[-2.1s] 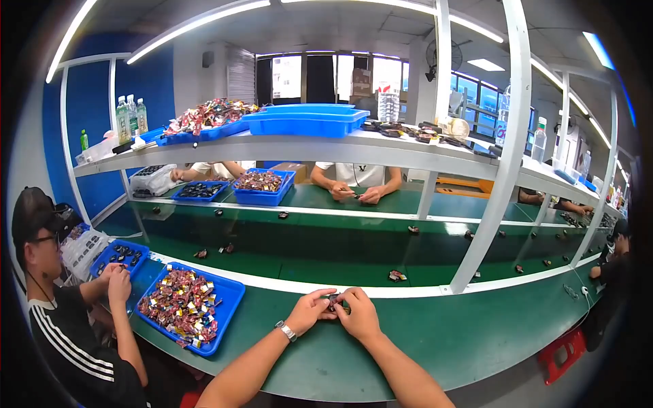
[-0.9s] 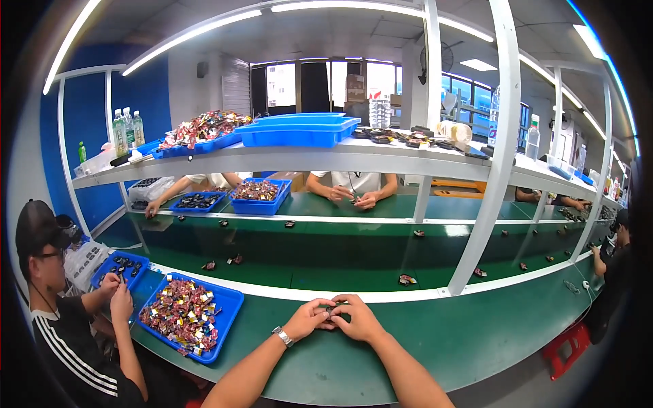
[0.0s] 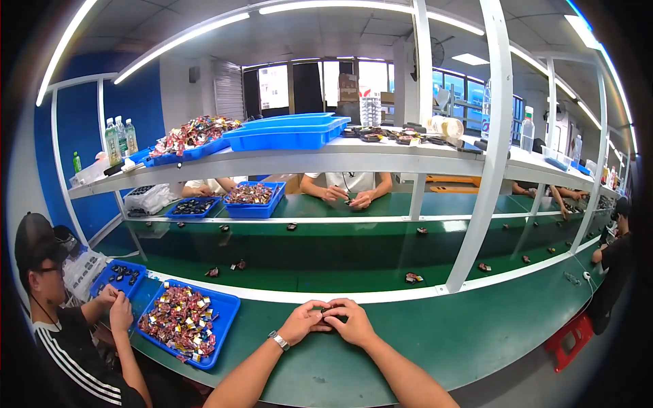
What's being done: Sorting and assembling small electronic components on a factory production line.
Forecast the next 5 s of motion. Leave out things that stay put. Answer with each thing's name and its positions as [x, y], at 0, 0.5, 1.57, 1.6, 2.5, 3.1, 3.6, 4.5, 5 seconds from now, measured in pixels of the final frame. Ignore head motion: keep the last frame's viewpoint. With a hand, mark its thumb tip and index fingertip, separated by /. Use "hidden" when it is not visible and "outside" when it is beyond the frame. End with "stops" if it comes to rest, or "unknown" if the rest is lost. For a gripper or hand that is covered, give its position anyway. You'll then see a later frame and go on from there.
right hand: [329, 319]/[326, 314] [326, 319]/[323, 312] [329, 312]/[329, 307] [329, 312]/[329, 307] [328, 314]/[327, 309] [330, 311]/[329, 303] [331, 309]/[331, 301] [327, 314]/[326, 309] [326, 314]/[326, 310]

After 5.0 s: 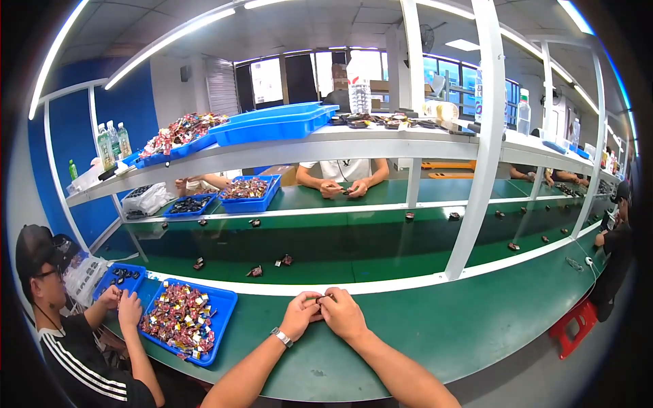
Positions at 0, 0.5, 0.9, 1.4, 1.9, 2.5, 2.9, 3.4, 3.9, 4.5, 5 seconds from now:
small black housing with red circuit board and battery: [319, 302] [319, 303] [316, 305] [318, 304] [323, 302] [332, 292] [379, 267] stops
small black housing with red circuit board and battery: [285, 261] [285, 261] [285, 261] [285, 261] [285, 261] [285, 261] [285, 261] [268, 277] [289, 318] [291, 311] [292, 311]
left hand: [317, 305]/[320, 296] [315, 303]/[319, 298] [313, 304]/[317, 297] [316, 304]/[320, 298] [319, 303]/[323, 296] [313, 299]/[316, 291] [306, 300]/[311, 299] [304, 294]/[308, 296] [319, 302]/[329, 300] [323, 310]/[328, 299] [321, 313]/[328, 300]
right hand: [323, 306]/[323, 301] [322, 306]/[322, 301] [320, 308]/[319, 302] [322, 304]/[322, 300] [326, 303]/[326, 300] [335, 292]/[334, 283] [335, 270]/[341, 254] [330, 285]/[330, 263] [334, 316]/[322, 294] [331, 317]/[329, 310] [329, 316]/[328, 312]

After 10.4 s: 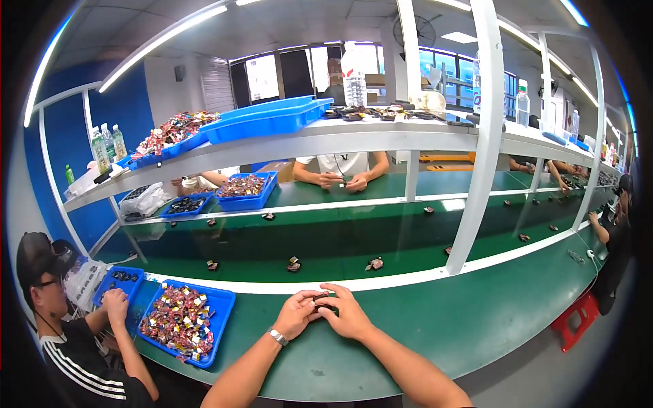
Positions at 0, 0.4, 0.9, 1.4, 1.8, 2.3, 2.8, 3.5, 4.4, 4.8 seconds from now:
small black housing with red circuit board and battery: [319, 304] [310, 303] [309, 304] [309, 304] [311, 305] [315, 305] [375, 253] [428, 253] stops
small black housing with red circuit board and battery: [374, 264] [374, 264] [374, 264] [374, 264] [374, 264] [374, 264] [398, 260] [411, 258] [302, 311] [302, 309]
left hand: [314, 303]/[318, 294] [314, 302]/[319, 293] [315, 302]/[321, 293] [315, 303]/[321, 294] [316, 302]/[322, 295] [318, 302]/[322, 295] [310, 301]/[312, 288] [317, 303]/[320, 297] [318, 299]/[330, 300] [317, 300]/[321, 296]
right hand: [322, 310]/[318, 303] [324, 306]/[322, 299] [325, 304]/[325, 298] [325, 304]/[325, 298] [325, 305]/[324, 300] [326, 306]/[325, 301] [386, 254]/[387, 251] [404, 263]/[424, 252] [335, 309]/[327, 300] [337, 317]/[323, 303]

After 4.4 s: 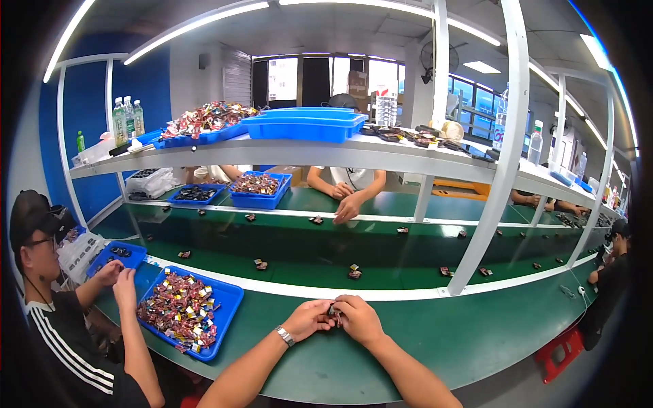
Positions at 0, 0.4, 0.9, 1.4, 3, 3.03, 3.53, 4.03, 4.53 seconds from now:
small black housing with red circuit board and battery: [335, 313] [336, 311] [335, 318] [333, 318] [341, 312] [341, 312] [343, 314] [349, 318] [333, 311]
small black housing with red circuit board and battery: [354, 272] [354, 272] [354, 272] [354, 272] [354, 272] [354, 272] [354, 272] [354, 272] [372, 308]
left hand: [326, 305]/[337, 307] [324, 305]/[328, 301] [327, 312]/[332, 308] [324, 316]/[331, 307] [331, 315]/[334, 306] [331, 315]/[334, 307] [331, 320]/[334, 311] [328, 317]/[330, 315] [328, 312]/[331, 311]
right hand: [342, 315]/[336, 306] [344, 324]/[333, 309] [338, 327]/[339, 321] [337, 327]/[338, 321] [339, 322]/[336, 316] [339, 322]/[336, 315] [339, 318]/[338, 315] [361, 294]/[367, 289] [373, 317]/[373, 305]

